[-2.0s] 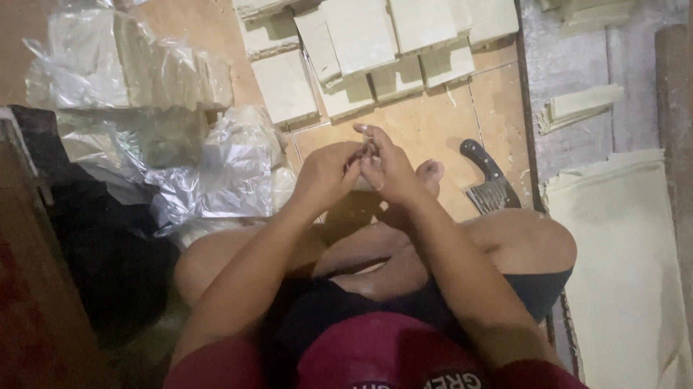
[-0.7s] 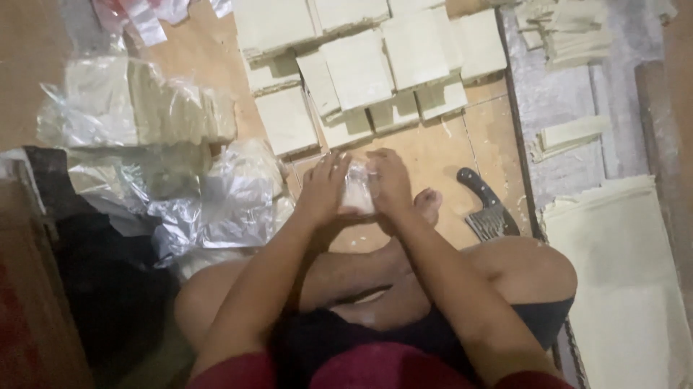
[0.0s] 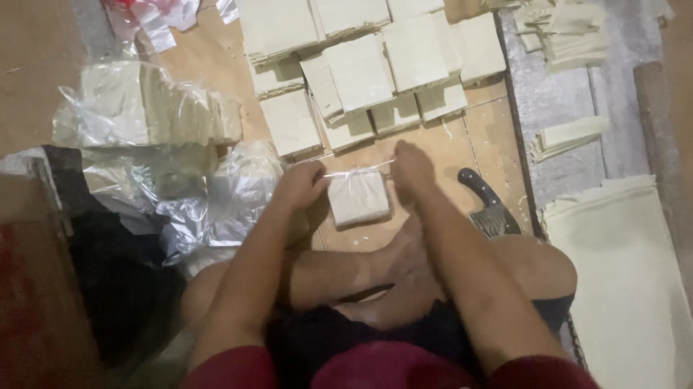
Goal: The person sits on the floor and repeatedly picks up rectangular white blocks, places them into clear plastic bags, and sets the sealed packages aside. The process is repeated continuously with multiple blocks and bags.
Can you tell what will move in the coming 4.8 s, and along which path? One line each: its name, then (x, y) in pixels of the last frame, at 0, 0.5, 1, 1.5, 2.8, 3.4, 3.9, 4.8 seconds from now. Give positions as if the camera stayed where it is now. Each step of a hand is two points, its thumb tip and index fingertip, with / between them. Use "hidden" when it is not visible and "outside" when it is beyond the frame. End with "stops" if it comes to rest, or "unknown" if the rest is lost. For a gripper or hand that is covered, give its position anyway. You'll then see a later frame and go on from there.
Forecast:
white block wrapped in clear plastic: (358, 197) (362, 195) (364, 199) (357, 200) (264, 179) (244, 169) (244, 176) (243, 189)
clear plastic bag: (236, 207) (236, 207) (236, 207) (236, 207) (236, 207) (192, 230) (218, 197) (310, 200)
left hand: (336, 185)/(329, 174) (343, 167)/(350, 163) (355, 177)/(356, 168) (352, 169)/(354, 174) (259, 184)/(238, 164) (215, 213)/(218, 208) (170, 235)/(180, 238) (320, 200)/(315, 192)
right hand: (387, 166)/(394, 159) (354, 178)/(354, 172) (357, 173)/(352, 151) (357, 177)/(355, 168) (264, 181)/(270, 160) (255, 165)/(270, 158) (272, 176)/(277, 166) (386, 195)/(373, 207)

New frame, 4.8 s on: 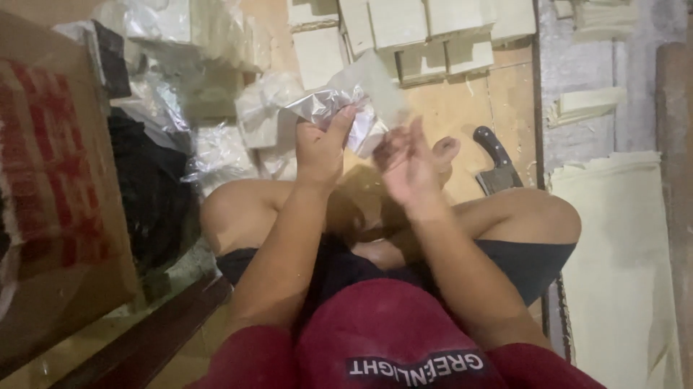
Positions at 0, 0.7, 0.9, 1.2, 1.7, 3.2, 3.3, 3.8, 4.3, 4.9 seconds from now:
clear plastic bag: (352, 103) (414, 127) (415, 137) (399, 133) (412, 136) (391, 143) (390, 147) (389, 136) (421, 148) (426, 167)
rectangular block of white sheets: (318, 56) (318, 56) (318, 56) (318, 56) (318, 56) (324, 60) (326, 61) (331, 62) (385, 93) (422, 157)
left hand: (360, 106)/(355, 101) (397, 150)/(373, 113) (406, 144)/(404, 133) (373, 115)/(371, 119) (424, 140)/(413, 129) (326, 53)/(299, 51) (327, 61)/(304, 57) (336, 63)/(302, 44) (392, 107)/(363, 62) (409, 156)/(436, 131)
right hand: (419, 118)/(404, 131) (399, 120)/(401, 128) (395, 122)/(403, 124) (398, 124)/(404, 126) (420, 116)/(415, 126) (419, 111)/(417, 125) (422, 117)/(415, 119) (408, 114)/(415, 132) (439, 112)/(442, 139) (468, 112)/(461, 134)

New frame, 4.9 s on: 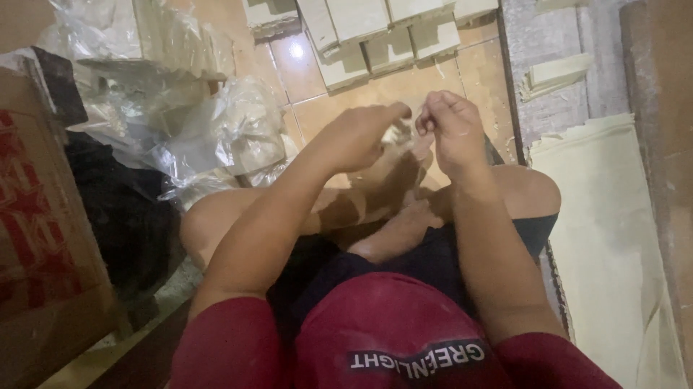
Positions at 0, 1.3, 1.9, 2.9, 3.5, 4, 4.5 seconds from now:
clear plastic bag: (401, 155) (352, 120) (347, 125) (367, 133) (359, 127) (348, 119) (353, 124)
rectangular block of white sheets: (390, 146) (352, 120) (346, 125) (367, 135) (358, 129) (348, 117) (353, 123)
left hand: (378, 146)/(401, 117) (322, 97)/(319, 81) (321, 120)/(322, 119) (361, 129)/(358, 127) (359, 112)/(356, 113) (343, 124)/(351, 94) (321, 105)/(320, 111)
right hand: (430, 95)/(425, 118) (376, 126)/(370, 140) (362, 124)/(367, 141) (368, 121)/(365, 112) (379, 97)/(378, 93) (359, 91)/(352, 99) (381, 100)/(387, 99)

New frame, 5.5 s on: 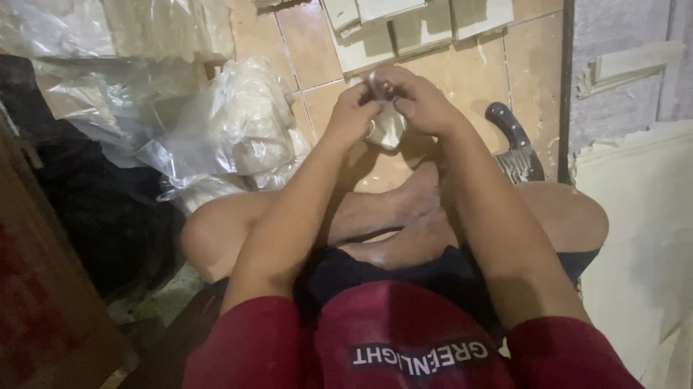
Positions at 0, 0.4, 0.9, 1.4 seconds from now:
left hand: (382, 106)/(392, 88) (380, 97)/(384, 102) (379, 94)/(380, 102) (370, 123)/(343, 96)
right hand: (396, 103)/(369, 84) (386, 101)/(374, 74) (385, 102)/(382, 92) (379, 125)/(403, 112)

